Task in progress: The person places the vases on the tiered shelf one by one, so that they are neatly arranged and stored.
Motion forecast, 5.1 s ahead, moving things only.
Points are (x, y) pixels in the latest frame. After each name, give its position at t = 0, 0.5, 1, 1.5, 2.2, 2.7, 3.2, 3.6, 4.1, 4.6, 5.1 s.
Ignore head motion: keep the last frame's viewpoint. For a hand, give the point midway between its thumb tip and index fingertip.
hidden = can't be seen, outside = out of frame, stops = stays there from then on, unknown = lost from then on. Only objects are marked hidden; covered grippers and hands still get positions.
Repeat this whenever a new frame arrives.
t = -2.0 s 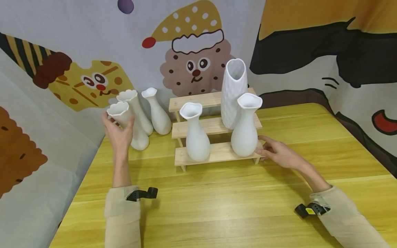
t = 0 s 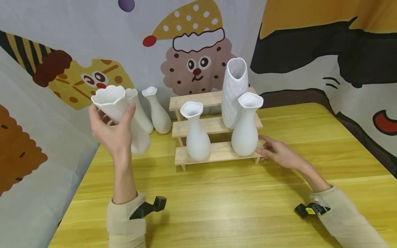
white vase with scalloped flared rim: (126, 120) (132, 110) (145, 102) (161, 98) (174, 97) (178, 96) (181, 95) stops
left hand: (119, 100) (129, 90) (143, 81) (160, 78) (174, 79) (180, 77) (183, 78) (184, 76) (173, 73) (152, 73) (143, 87)

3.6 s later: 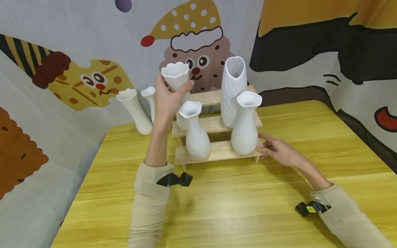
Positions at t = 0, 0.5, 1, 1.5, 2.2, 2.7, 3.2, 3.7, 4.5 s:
tall white narrow-necked vase: (152, 106) (152, 106) (152, 106) (152, 106) (152, 106) (152, 106) (156, 111) (157, 113) (149, 100)
left hand: (182, 76) (171, 72) (149, 73) (141, 87) (146, 98) (149, 97) (150, 92) (154, 94) (146, 75)

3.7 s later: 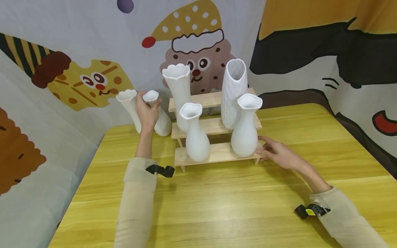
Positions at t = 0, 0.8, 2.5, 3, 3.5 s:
tall white narrow-necked vase: (159, 114) (153, 102) hidden hidden (207, 25)
left hand: (155, 95) (147, 76) unknown

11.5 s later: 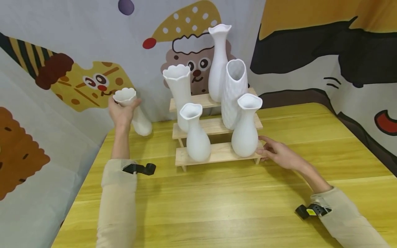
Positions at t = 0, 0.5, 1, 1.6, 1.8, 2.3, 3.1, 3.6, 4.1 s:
white vase with scalloped flared rim: (135, 112) (131, 100) (133, 84) (146, 73) (153, 72) (164, 68) (171, 66) (175, 62) (178, 57)
left hand: (129, 95) (126, 82) (127, 66) (139, 51) (146, 49) (161, 46) (169, 41) (172, 39) (173, 34)

